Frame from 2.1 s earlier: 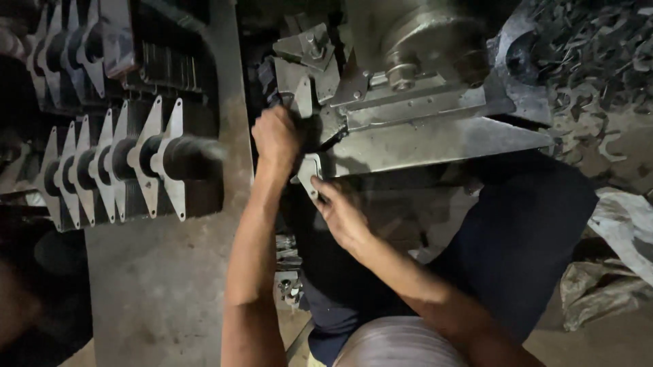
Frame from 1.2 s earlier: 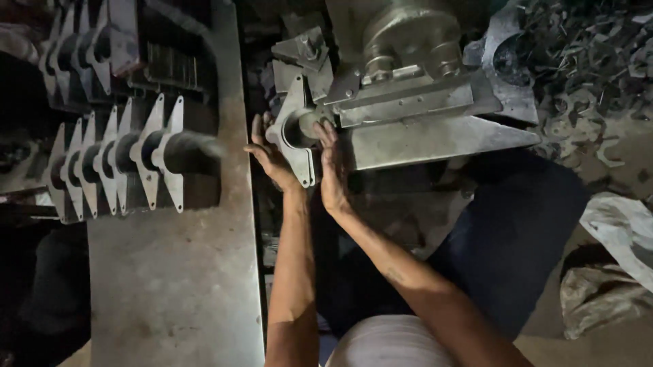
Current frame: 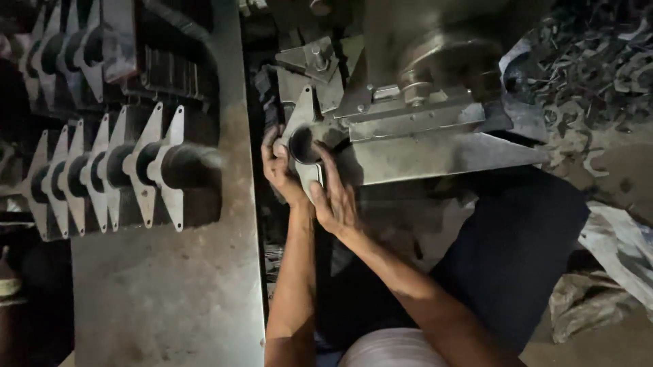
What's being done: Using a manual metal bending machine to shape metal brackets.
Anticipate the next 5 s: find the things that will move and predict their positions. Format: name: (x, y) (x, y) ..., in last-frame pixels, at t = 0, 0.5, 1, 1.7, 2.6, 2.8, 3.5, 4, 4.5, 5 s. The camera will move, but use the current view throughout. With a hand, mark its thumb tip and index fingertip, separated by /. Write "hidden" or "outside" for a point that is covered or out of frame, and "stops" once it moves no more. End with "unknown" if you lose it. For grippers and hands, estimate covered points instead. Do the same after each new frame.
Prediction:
single curved metal bracket: hidden hidden hidden hidden (375, 139) (373, 136) (401, 167) (390, 154) (398, 169) (403, 162)
left hand: (280, 151)/(278, 130) (281, 152)/(279, 135) (285, 149)/(278, 133) (283, 132)/(265, 146) (369, 152)/(374, 166) (375, 177)/(377, 183) (386, 184)/(371, 168) (368, 143)/(368, 132) (393, 172)/(395, 166) (401, 174)/(398, 169)
right hand: (314, 179)/(318, 144) (320, 173)/(308, 160) (327, 164)/(312, 155) (361, 182)/(358, 175) (405, 158)/(396, 175) (402, 158)/(394, 177) (438, 145)/(403, 147) (462, 145)/(435, 128) (409, 170)/(401, 152) (412, 166)/(398, 152)

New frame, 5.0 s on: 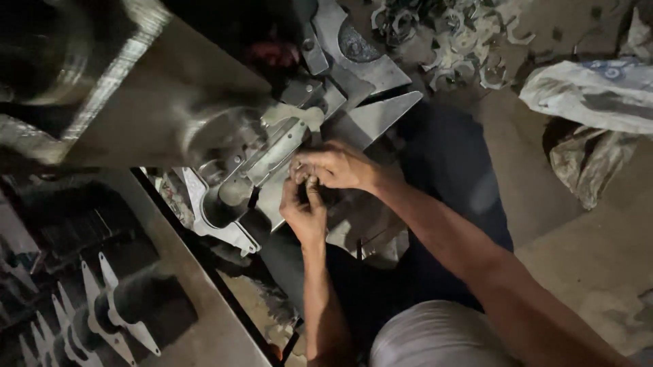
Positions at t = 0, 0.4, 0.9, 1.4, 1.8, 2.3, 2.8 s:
single curved metal bracket: (304, 168) (291, 126) (280, 136) (287, 129) (290, 126) (286, 134) (374, 72)
left hand: (309, 178)/(306, 175) (299, 175)/(299, 154) (278, 171)/(253, 170) (275, 176)/(271, 174) (275, 174)/(271, 172) (269, 177)/(263, 178) (195, 221)/(193, 234)
right hand: (313, 167)/(292, 163) (310, 139)/(311, 111) (319, 151)/(309, 134) (322, 136)/(322, 126) (320, 132)/(319, 121) (311, 139)/(316, 117) (399, 84)/(404, 77)

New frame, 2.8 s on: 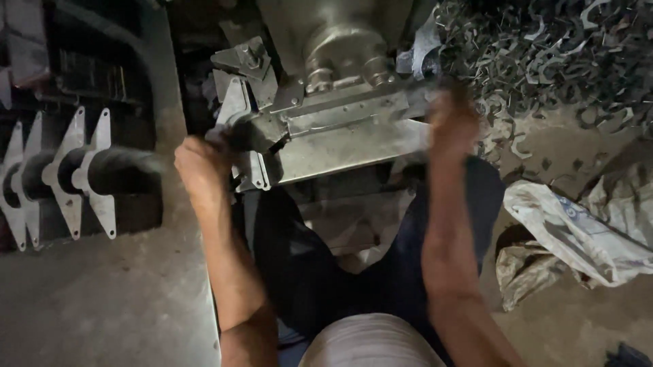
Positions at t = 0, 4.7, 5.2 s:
right hand: (450, 118)/(457, 114) outside outside

